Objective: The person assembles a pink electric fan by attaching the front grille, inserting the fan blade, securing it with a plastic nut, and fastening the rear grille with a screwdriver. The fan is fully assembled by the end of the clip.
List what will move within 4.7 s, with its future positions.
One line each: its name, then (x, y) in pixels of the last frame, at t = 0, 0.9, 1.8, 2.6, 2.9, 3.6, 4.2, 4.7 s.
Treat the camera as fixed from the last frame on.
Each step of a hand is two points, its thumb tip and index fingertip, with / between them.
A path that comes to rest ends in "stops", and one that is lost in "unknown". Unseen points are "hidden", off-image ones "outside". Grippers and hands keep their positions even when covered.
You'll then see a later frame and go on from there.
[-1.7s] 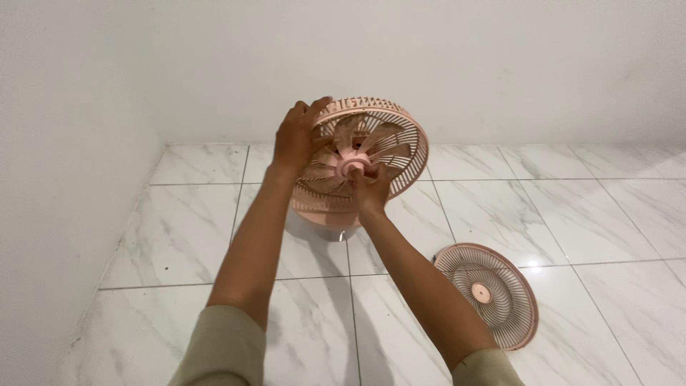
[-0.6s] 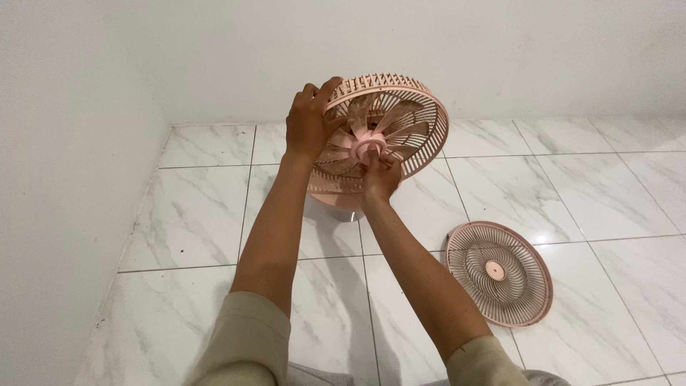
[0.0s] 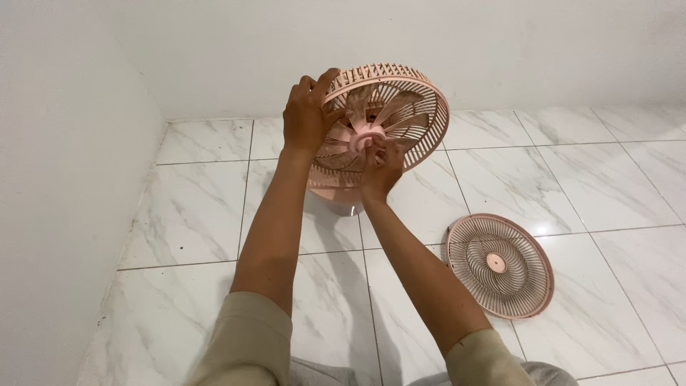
right hand: (369, 140)/(375, 137) (371, 138)/(384, 139) (369, 142)/(372, 152) (373, 139)/(372, 152) (358, 151)/(376, 137) (358, 148)/(378, 137) (378, 135)/(375, 147) (368, 140)/(366, 148)

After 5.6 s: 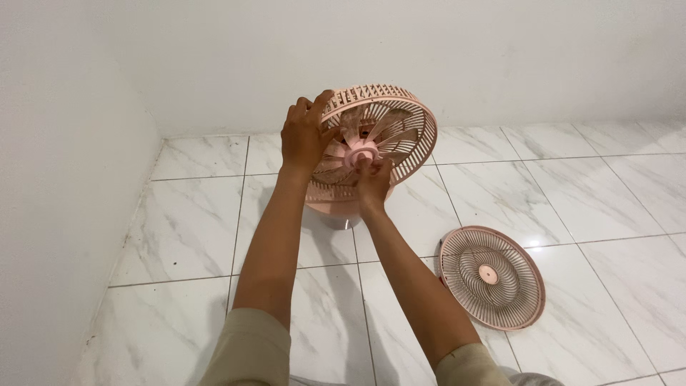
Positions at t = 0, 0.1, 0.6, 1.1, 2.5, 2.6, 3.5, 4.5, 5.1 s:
round pink front grille: (490, 276) (490, 276) (490, 276) (490, 276) (490, 276) (490, 276) (490, 273) (494, 267) (499, 252)
left hand: (340, 132)/(329, 91) (339, 131)/(329, 91) (340, 131)/(329, 92) (337, 131)/(329, 91) (370, 223)/(362, 193) (385, 227)/(378, 198) (445, 283)/(432, 261) (441, 274)/(435, 248) (426, 234)/(425, 236)
right hand: (364, 156)/(369, 163) (362, 154)/(372, 158) (360, 157)/(366, 158) (355, 164)/(364, 158) (408, 220)/(419, 181) (418, 221)/(429, 183) (533, 318)/(556, 308) (534, 319)/(552, 305) (546, 288)/(569, 278)

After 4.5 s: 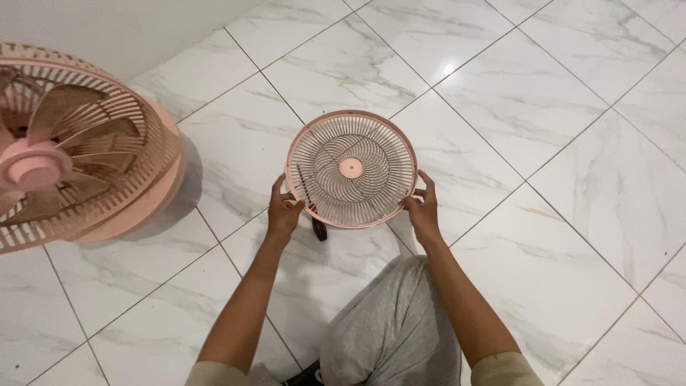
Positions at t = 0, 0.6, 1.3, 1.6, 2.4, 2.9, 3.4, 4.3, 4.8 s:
round pink front grille: (352, 168) (307, 179) (237, 273) (199, 311) (146, 318) (105, 343) (115, 325) (97, 350) (103, 352)
left hand: (304, 204)/(287, 178) (219, 201)/(226, 200) (177, 287)/(151, 264) (171, 313)/(132, 303) (69, 348)/(48, 337) (79, 346)/(43, 349) (36, 373)/(35, 370) (38, 378)/(29, 375) (68, 385)/outside
right hand: (406, 201)/(419, 175) (374, 193)/(390, 171) (292, 232)/(309, 213) (229, 268)/(240, 244) (190, 241)/(204, 221) (121, 308)/(122, 277) (172, 242)/(187, 217) (150, 294)/(154, 259) (158, 293)/(173, 269)

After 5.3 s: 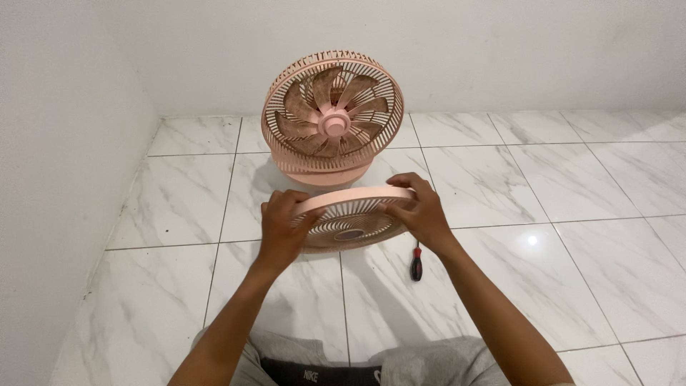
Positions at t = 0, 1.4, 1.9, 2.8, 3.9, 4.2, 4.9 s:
round pink front grille: (348, 219) (344, 219) (342, 194) (339, 134) (338, 124) stops
left hand: (323, 211)/(311, 202) (303, 212)/(297, 199) (268, 198)/(263, 185) (274, 140)/(261, 134) (273, 132)/(261, 125) stops
right hand: (382, 207)/(392, 184) (393, 210)/(405, 206) (405, 185)/(414, 184) (402, 125)/(409, 127) (397, 107)/(408, 115) stops

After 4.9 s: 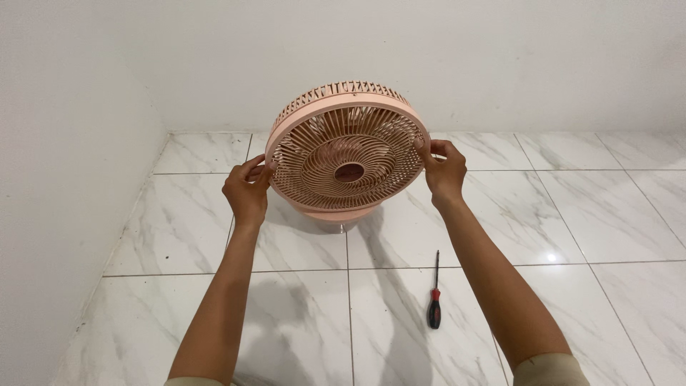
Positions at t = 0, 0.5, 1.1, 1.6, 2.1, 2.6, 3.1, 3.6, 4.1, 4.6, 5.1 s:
pink electric fan: (346, 149) (346, 149) (346, 151) (346, 157) (346, 156) (343, 156) (344, 158) (345, 165) stops
left hand: (276, 162)/(264, 156) (275, 162)/(265, 157) (276, 168)/(267, 164) (292, 201)/(287, 196) (294, 203)/(290, 199) (291, 137)/(267, 109) (321, 116)/(306, 99) (316, 121)/(295, 92) (377, 214)/(371, 173) (414, 249)/(412, 215) (420, 273)/(412, 268)
right hand: (416, 141)/(425, 148) (416, 141)/(424, 149) (418, 148)/(426, 152) (403, 191)/(405, 178) (399, 192)/(405, 178) (410, 128)/(424, 109) (371, 106)/(392, 96) (387, 116)/(405, 86) (415, 181)/(430, 146) (453, 231)/(465, 204) (453, 293)/(464, 280)

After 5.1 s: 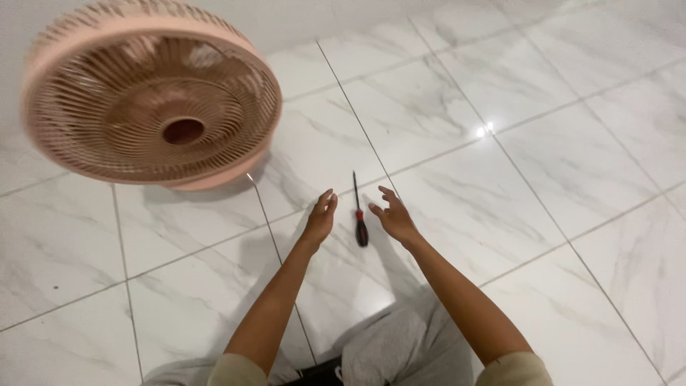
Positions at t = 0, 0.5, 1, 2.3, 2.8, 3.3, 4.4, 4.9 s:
red and black screwdriver: (359, 216) (360, 219) (362, 214) (273, 181) outside outside outside outside
left hand: (334, 197)/(330, 192) (346, 212)/(350, 220) (356, 211)/(361, 211) (247, 172)/(248, 153) (112, 39)/(109, 23) outside outside outside
right hand: (370, 206)/(382, 188) (358, 232)/(368, 228) (363, 233)/(367, 225) (308, 199)/(309, 174) outside outside outside outside

